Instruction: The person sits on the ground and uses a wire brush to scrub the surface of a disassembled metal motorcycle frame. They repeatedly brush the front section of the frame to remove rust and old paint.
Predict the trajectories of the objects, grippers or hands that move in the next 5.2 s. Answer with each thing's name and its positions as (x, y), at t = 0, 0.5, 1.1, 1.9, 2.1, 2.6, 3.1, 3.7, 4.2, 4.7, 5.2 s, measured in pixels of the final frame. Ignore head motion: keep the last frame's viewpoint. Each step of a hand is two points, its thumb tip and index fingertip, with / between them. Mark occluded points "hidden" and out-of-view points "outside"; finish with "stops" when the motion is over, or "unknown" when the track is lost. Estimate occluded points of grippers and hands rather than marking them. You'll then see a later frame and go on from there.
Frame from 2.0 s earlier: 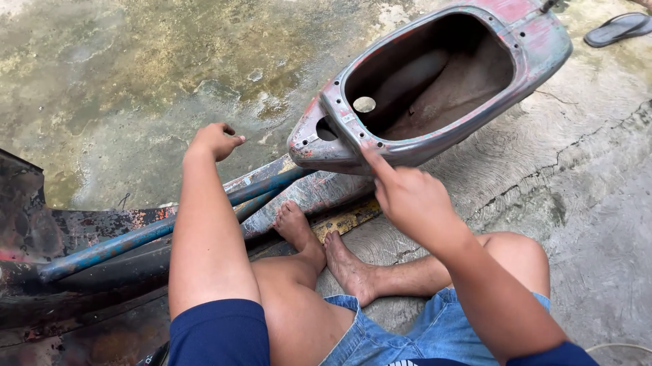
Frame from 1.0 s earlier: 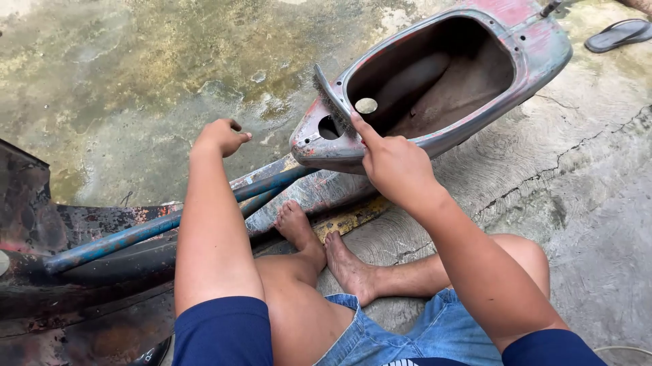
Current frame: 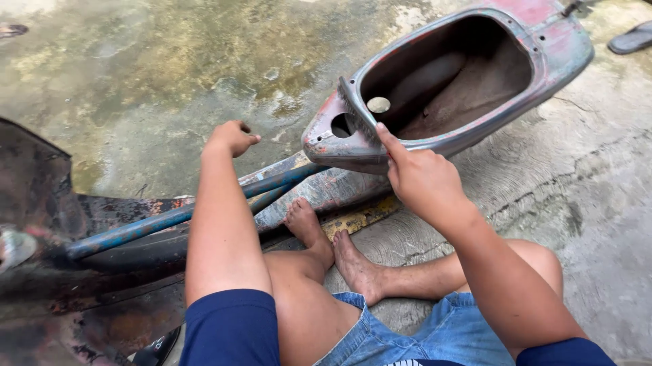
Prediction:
wire brush with red handle: (368, 120) (378, 129) (373, 121) (367, 106) (391, 145) (378, 123) (363, 103) (369, 104) (362, 107) (364, 109) (367, 106)
right hand: (396, 162)/(380, 128) (398, 172)/(383, 135) (394, 164)/(380, 130) (389, 148)/(375, 115) (416, 192)/(399, 154) (401, 167)/(386, 130) (384, 147)/(373, 110) (392, 149)/(378, 113) (387, 151)/(371, 115) stops

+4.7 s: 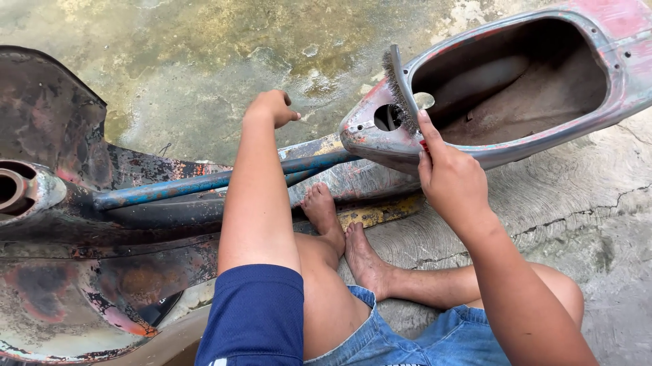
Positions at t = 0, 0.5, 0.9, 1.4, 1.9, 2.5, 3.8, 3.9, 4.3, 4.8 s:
wire brush with red handle: (413, 106) (416, 103) (409, 92) (425, 121) (434, 147) (447, 181) (495, 152) (492, 155) (461, 143) (463, 135)
left hand: (299, 115)/(289, 105) (297, 117)/(286, 108) (296, 117)/(286, 108) (294, 117)/(284, 108) (294, 118)/(283, 109) (291, 118)/(281, 110) stops
right hand: (425, 156)/(419, 113) (423, 151)/(421, 109) (418, 139)/(414, 96) (433, 168)/(430, 126) (453, 200)/(443, 154) (453, 226)/(452, 195) (492, 187)/(507, 157) (483, 196)/(501, 165) (461, 180)/(472, 149) (455, 175)/(473, 140)

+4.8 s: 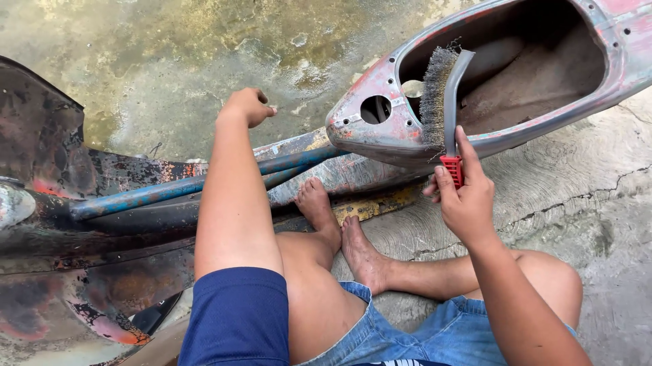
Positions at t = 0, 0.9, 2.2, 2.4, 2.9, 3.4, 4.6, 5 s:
wire brush with red handle: (449, 125) (436, 143) (435, 184) (434, 173) (445, 166) (435, 180) (424, 166) (436, 180)
right hand: (442, 167)/(459, 130) (441, 183)/(445, 148) (431, 216)/(442, 188) (433, 207)/(442, 177) (441, 204)/(454, 169) (435, 219)/(441, 187) (433, 208)/(430, 170) (440, 224)/(440, 190)

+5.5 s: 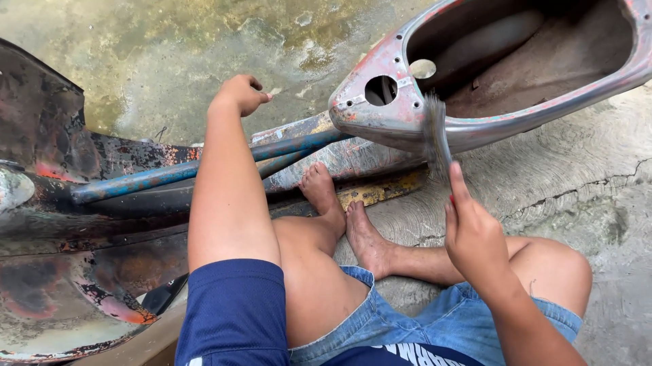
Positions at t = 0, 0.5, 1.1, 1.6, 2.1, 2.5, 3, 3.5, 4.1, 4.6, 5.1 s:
wire brush with red handle: (445, 159) (435, 145) (434, 174) (441, 172) (443, 167) (440, 131) (441, 135) (446, 117) (434, 170) (439, 168) (436, 179)
right hand: (450, 205)/(451, 168) (440, 190)/(442, 154) (435, 211)/(437, 180) (437, 203)/(447, 178) (435, 200)/(452, 174) (438, 173)/(452, 134) (440, 176)/(448, 138) (440, 159)/(452, 119) (428, 200)/(440, 173) (433, 199)/(446, 170) (429, 210)/(442, 180)

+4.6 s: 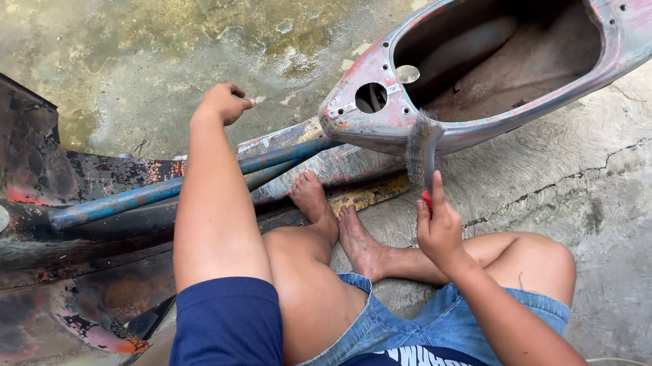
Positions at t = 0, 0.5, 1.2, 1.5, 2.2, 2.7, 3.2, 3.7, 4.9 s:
wire brush with red handle: (428, 172) (426, 183) (424, 123) (422, 173) (426, 134) (429, 133) (428, 144) (420, 158) (441, 112)
right hand: (423, 203)/(435, 174) (420, 214)/(431, 184) (429, 164)/(432, 123) (422, 208)/(428, 180) (431, 176)/(436, 138) (427, 173)/(439, 137) (430, 183)/(438, 149) (421, 196)/(426, 164) (439, 153)/(450, 110)

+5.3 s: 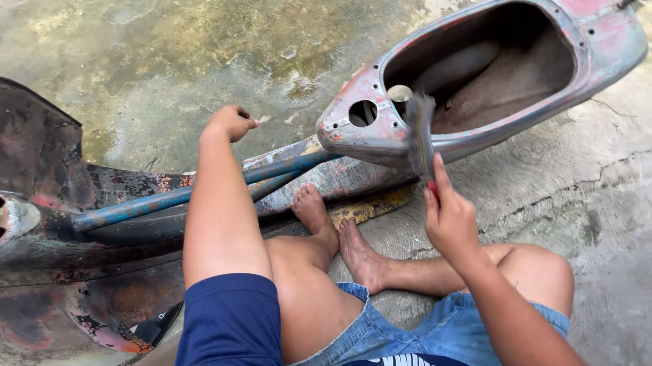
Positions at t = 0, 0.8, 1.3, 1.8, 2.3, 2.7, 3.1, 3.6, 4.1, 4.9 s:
wire brush with red handle: (427, 156) (426, 182) (425, 184) (421, 184) (420, 186) (419, 169) (409, 141) (409, 142) (407, 148) (414, 186)
right hand: (429, 191)/(434, 159) (427, 217)/(432, 190) (426, 217)/(431, 191) (421, 217)/(427, 190) (418, 218)/(426, 188) (419, 203)/(427, 172) (413, 178)/(418, 141) (415, 181)/(420, 144) (412, 186)/(416, 149) (413, 214)/(419, 188)

